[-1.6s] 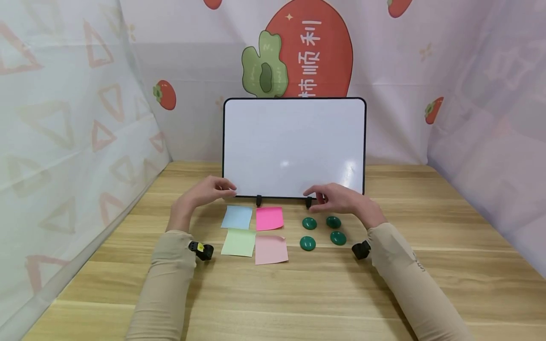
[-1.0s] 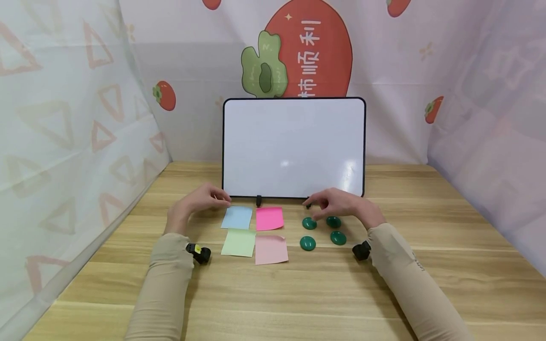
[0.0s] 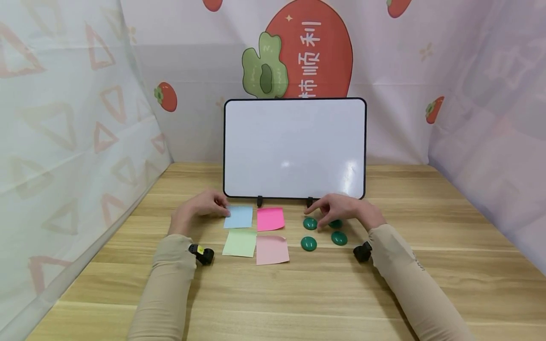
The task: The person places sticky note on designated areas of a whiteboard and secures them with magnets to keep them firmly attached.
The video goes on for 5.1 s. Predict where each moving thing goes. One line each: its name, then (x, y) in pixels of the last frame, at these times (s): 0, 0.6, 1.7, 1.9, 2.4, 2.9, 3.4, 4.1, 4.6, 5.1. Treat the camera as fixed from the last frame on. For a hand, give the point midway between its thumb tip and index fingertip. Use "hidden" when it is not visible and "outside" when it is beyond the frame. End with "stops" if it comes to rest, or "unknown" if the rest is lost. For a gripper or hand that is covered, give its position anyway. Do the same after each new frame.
light blue sticky note: (239, 217) (240, 210) (241, 191) (242, 189) (245, 180) (246, 177) (249, 172) stops
round green magnet: (310, 224) (310, 224) (308, 220) (308, 218) (307, 215) (305, 210) (302, 204) (295, 197) (284, 184) (267, 173)
left hand: (226, 214) (223, 210) (227, 191) (228, 189) (230, 182) (232, 176) (236, 170) (236, 167) stops
right hand: (311, 222) (311, 225) (310, 220) (310, 218) (308, 217) (306, 214) (303, 208) (297, 200) (285, 187) (269, 176)

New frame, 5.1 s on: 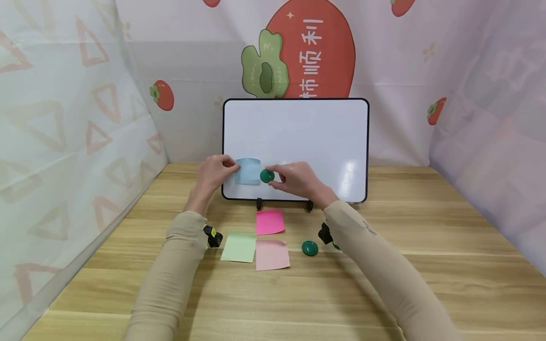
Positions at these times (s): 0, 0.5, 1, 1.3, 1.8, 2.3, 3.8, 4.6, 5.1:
round green magnet: (267, 175) (257, 170) (246, 162) stops
left hand: (235, 166) (236, 166) (236, 166) (236, 165) (236, 164) (237, 163) (235, 181) (234, 199) (235, 205)
right hand: (269, 178) (257, 172) (247, 162) (247, 161) (248, 161) (247, 163) (271, 186) (283, 198) (286, 204)

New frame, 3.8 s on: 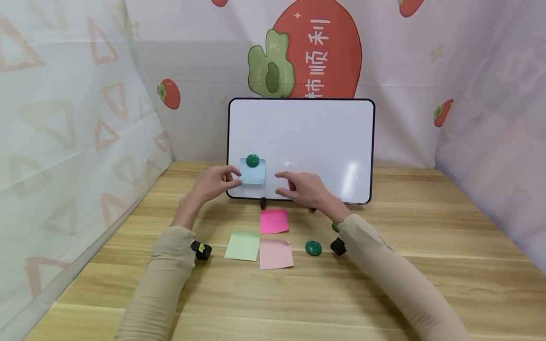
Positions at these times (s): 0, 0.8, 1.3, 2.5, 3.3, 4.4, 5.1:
light green sticky note: (242, 247) (242, 247) (242, 247) (242, 247) (238, 244) (241, 239) (247, 224)
left hand: (240, 180) (239, 198) (240, 203) (233, 234) (229, 233) (230, 229) (235, 213)
right hand: (276, 185) (288, 197) (291, 204) (306, 234) (311, 245) (313, 248) (312, 240)

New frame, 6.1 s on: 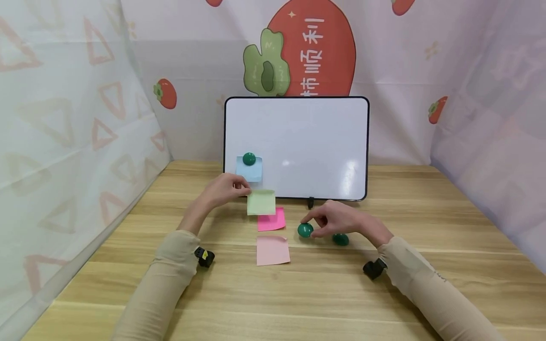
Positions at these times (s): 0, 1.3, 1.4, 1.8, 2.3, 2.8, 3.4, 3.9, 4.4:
light green sticky note: (261, 202) (278, 172) stops
round green magnet: (305, 230) (301, 220) (300, 218) (297, 197) (286, 172) (279, 161) stops
left hand: (249, 192) (268, 160) stops
right hand: (308, 232) (302, 223) (301, 221) (299, 200) (288, 175) (281, 163) stops

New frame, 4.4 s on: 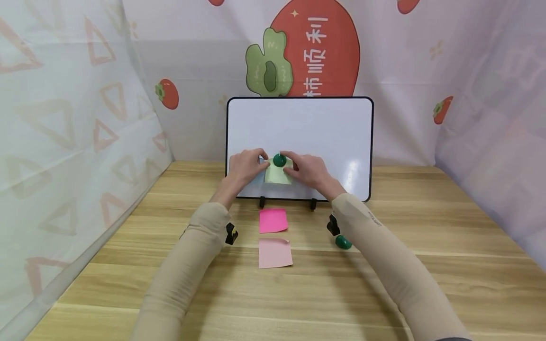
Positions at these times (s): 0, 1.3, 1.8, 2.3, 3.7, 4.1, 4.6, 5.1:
left hand: (267, 161) (260, 188) (259, 202) (260, 212) (258, 219) (258, 217) (260, 216) (262, 212)
right hand: (283, 161) (297, 182) (303, 191) (312, 200) (331, 219) (337, 223) stops

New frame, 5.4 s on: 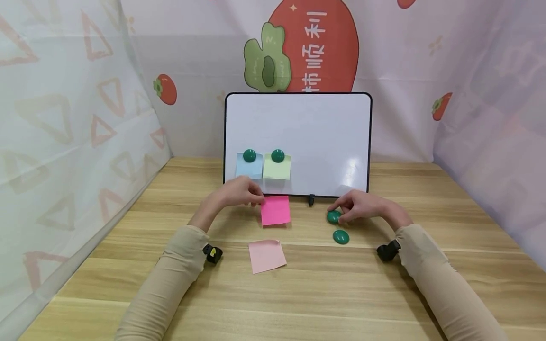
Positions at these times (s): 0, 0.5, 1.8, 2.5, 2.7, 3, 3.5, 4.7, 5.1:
hot pink sticky note: (276, 210) (281, 203) (306, 168) stops
round green magnet: (334, 217) (333, 214) (330, 210) (323, 187) (320, 180) (316, 167) (309, 157) stops
left hand: (263, 204) (268, 196) (295, 159) (298, 156) (298, 156) (298, 156) (297, 158) (297, 154) (286, 160)
right hand: (335, 218) (334, 215) (331, 212) (323, 191) (320, 182) (316, 169) (310, 158) (309, 154) (313, 163)

